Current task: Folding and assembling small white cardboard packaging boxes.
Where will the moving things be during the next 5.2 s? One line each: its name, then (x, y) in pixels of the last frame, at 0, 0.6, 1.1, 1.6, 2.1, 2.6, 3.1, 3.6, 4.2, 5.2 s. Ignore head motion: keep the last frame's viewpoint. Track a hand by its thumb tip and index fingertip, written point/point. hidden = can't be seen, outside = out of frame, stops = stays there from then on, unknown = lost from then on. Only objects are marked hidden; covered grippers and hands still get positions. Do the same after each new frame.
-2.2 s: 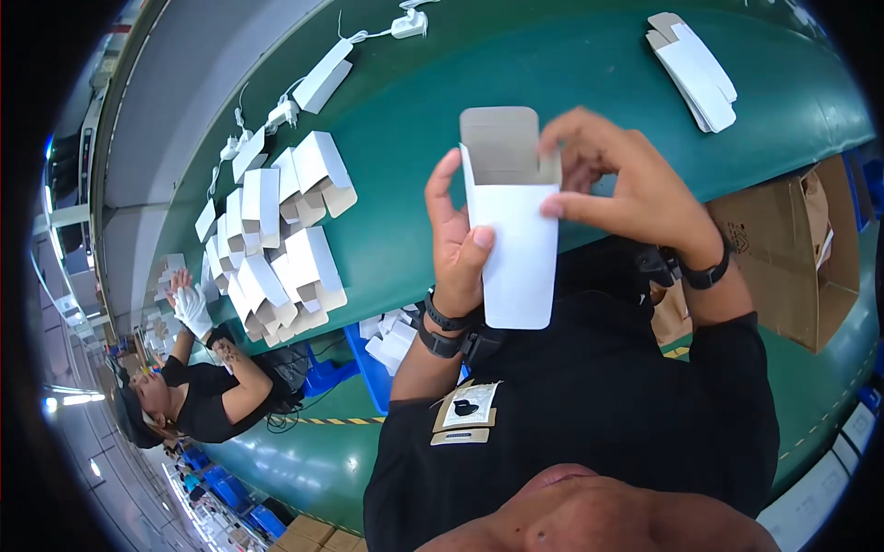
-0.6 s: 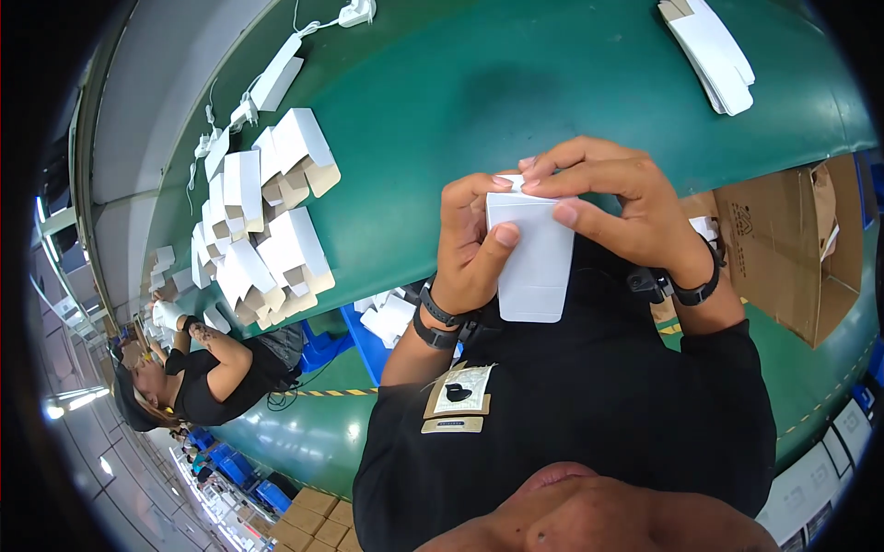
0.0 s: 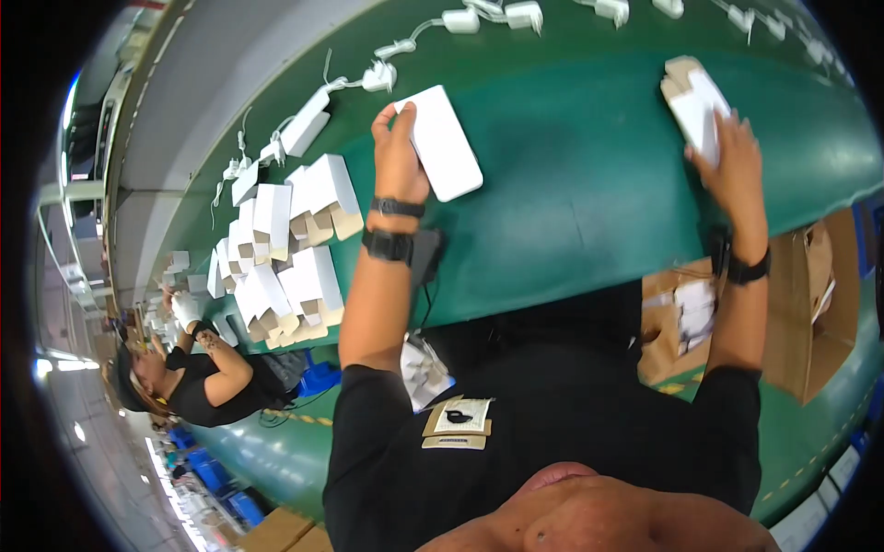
small white cardboard box: (439, 141) (365, 112) stops
small white cardboard box: hidden (693, 111) (497, 262) (540, 306) (547, 332) (537, 336) (540, 337) (536, 321) (462, 54) (371, 105)
small white cardboard box: hidden hidden hidden hidden hidden hidden hidden hidden (730, 130) (548, 312)
left hand: (419, 108)/(410, 101) (509, 182)/(513, 163) (485, 285)/(503, 200) (541, 367)/(521, 226) (529, 374)/(508, 216) (532, 315)/(512, 234) (542, 333)/(487, 238) (527, 302)/(522, 251) (431, 69)/(437, 71) (519, 350)/(527, 229)
right hand: (703, 144)/(719, 111) (719, 143)/(721, 134) (547, 300)/(545, 267) (559, 287)/(582, 250) (610, 344)/(620, 300) (566, 310)/(560, 272) (566, 296)/(555, 282) (568, 302)/(548, 273) (732, 167)/(749, 148) (603, 334)/(591, 281)

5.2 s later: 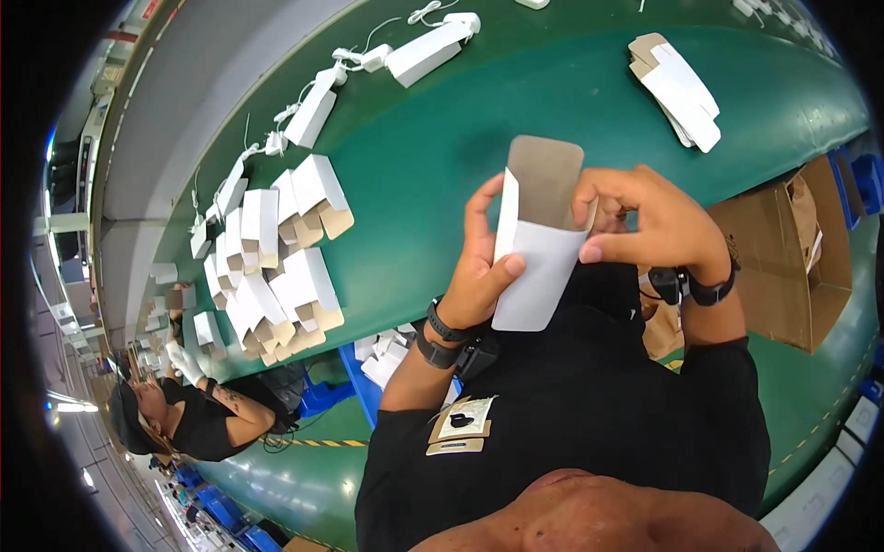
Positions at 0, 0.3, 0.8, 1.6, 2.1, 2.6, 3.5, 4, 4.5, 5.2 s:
small white cardboard box: (539, 241) (549, 260) (536, 287) (446, 314) (379, 402) hidden hidden hidden hidden hidden
small white cardboard box: hidden hidden hidden hidden (655, 71) (639, 83) (504, 241) (526, 251) (508, 261) (514, 257)
left hand: (522, 266)/(507, 177) (537, 263)/(512, 186) (533, 289)/(483, 204) (419, 313)/(393, 280) (361, 409)/(364, 407) (282, 414)/(281, 400) (478, 262)/(499, 193) (515, 252)/(499, 193) (519, 260)/(463, 193) (523, 267)/(496, 217)
right hand: (591, 253)/(570, 214) (575, 234)/(565, 186) (563, 254)/(553, 240) (595, 177)/(585, 131) (665, 96)/(672, 77) (644, 120)/(655, 93) (539, 216)/(537, 182) (550, 218)/(537, 188) (534, 228)/(524, 219) (539, 229)/(530, 225)

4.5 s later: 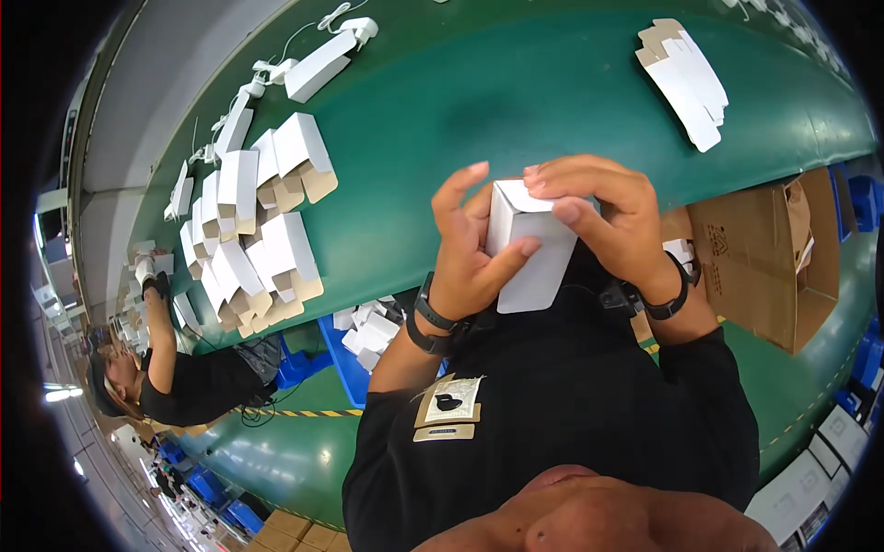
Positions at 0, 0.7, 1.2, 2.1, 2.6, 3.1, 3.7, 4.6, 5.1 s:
small white cardboard box: (530, 244) (535, 248) (544, 218) (384, 12) stops
small white cardboard box: hidden hidden hidden (619, 78) (517, 216) (521, 210) (544, 234) (552, 226) (574, 179)
left hand: (533, 239)/(474, 157) (535, 247)/(510, 187) (537, 218)/(520, 175) (569, 116)/(532, 68) (508, 240)/(520, 156) (518, 230)/(471, 136) (532, 211)/(480, 138) (541, 251)/(489, 168) (539, 211)/(522, 157)
right hand: (557, 207)/(545, 193) (559, 207)/(549, 200) (579, 193)/(563, 172) (666, 132)/(663, 109) (548, 176)/(549, 145) (564, 214)/(552, 162) (571, 193)/(557, 181) (568, 195)/(558, 184) (584, 190)/(566, 173)

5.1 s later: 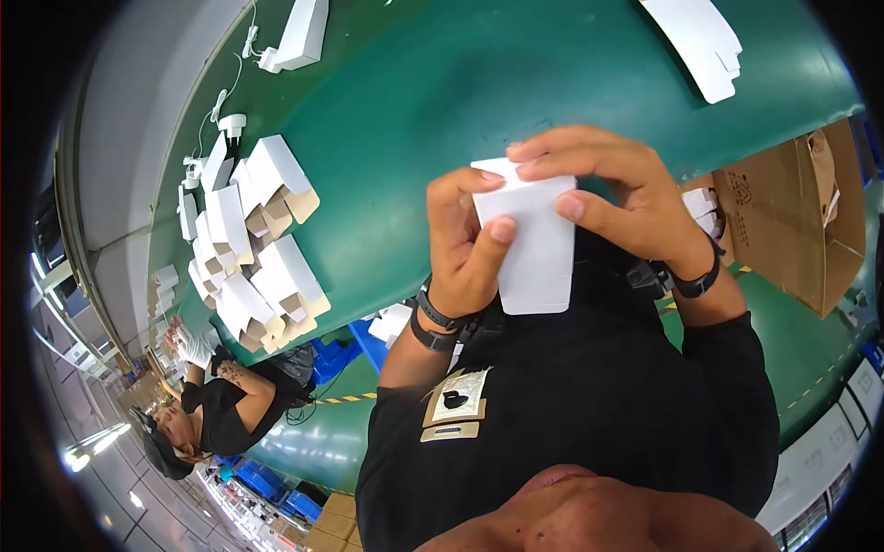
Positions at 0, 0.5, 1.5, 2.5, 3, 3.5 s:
small white cardboard box: (530, 235) (419, 23) (307, 71) stops
small white cardboard box: hidden (689, 15) (482, 235) (536, 280) (539, 288) (360, 369)
left hand: (516, 231)/(487, 171) (366, 18)/(365, 22) (447, 303)/(476, 179) (532, 280)/(433, 182) (529, 282)/(467, 190) (325, 377)/(312, 354)
right hand: (565, 205)/(543, 183) (683, 66)/(698, 35) (515, 228)/(523, 169) (553, 235)/(539, 221) (564, 242)/(542, 222) (678, 13)/outside

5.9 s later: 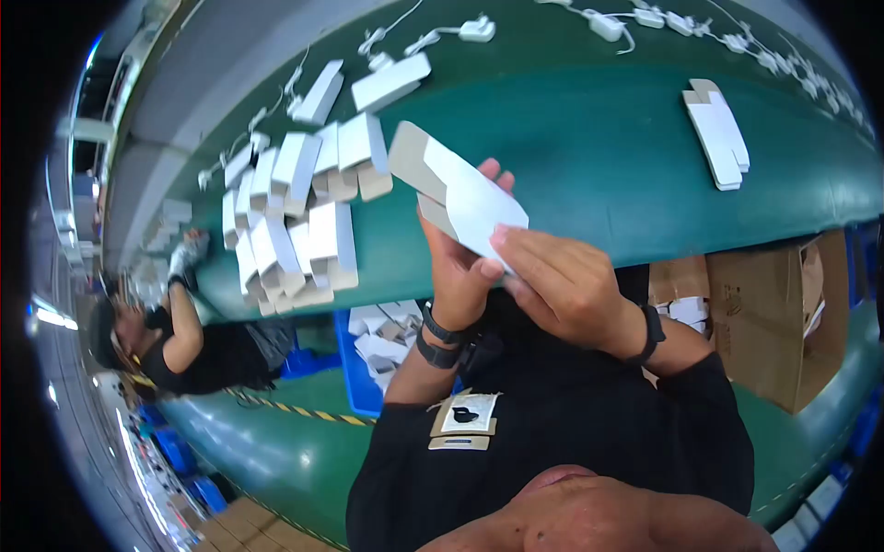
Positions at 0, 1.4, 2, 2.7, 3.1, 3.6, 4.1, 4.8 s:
small white cardboard box: (459, 193) (587, 249) (591, 230) (445, 51) (452, 29) stops
small white cardboard box: hidden hidden hidden (721, 116) (594, 130) (625, 220) (630, 234) (664, 211)
right hand: (531, 259)/(519, 223) (585, 238)/(578, 225) (590, 228)/(578, 208) (717, 157)/(724, 140) (619, 219)/(616, 190) (616, 228)/(608, 184) (615, 221)/(601, 203) (616, 218)/(606, 206)

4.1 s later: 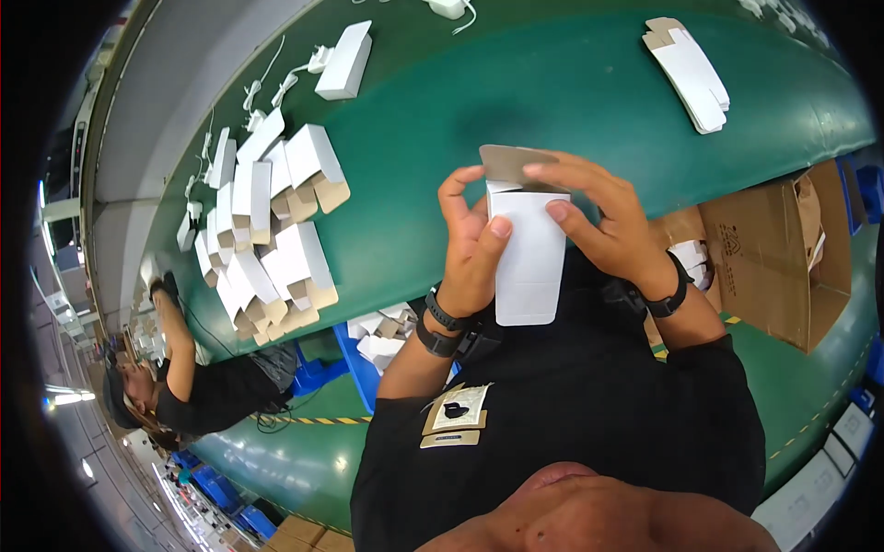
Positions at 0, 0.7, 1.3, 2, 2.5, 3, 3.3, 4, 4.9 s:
small white cardboard box: (526, 246) (551, 217) (513, 144) (386, 12) stops
small white cardboard box: hidden hidden hidden (701, 64) (563, 146) (611, 213) (613, 241) (626, 237) (472, 60)
left hand: (506, 221)/(477, 167) (526, 244)/(481, 171) (456, 133)/(450, 111) (383, 58)/(357, 49) (554, 189)/(555, 101) (598, 222)/(559, 135) (598, 212)/(552, 139) (615, 242)/(566, 148) (433, 41)/(428, 43)
right hand: (547, 207)/(532, 189) (549, 204)/(536, 193) (592, 134)/(588, 101) (699, 96)/(701, 78) (628, 168)/(618, 121) (658, 175)/(637, 125) (641, 203)/(623, 165) (642, 192)/(631, 172) (708, 91)/(717, 61)

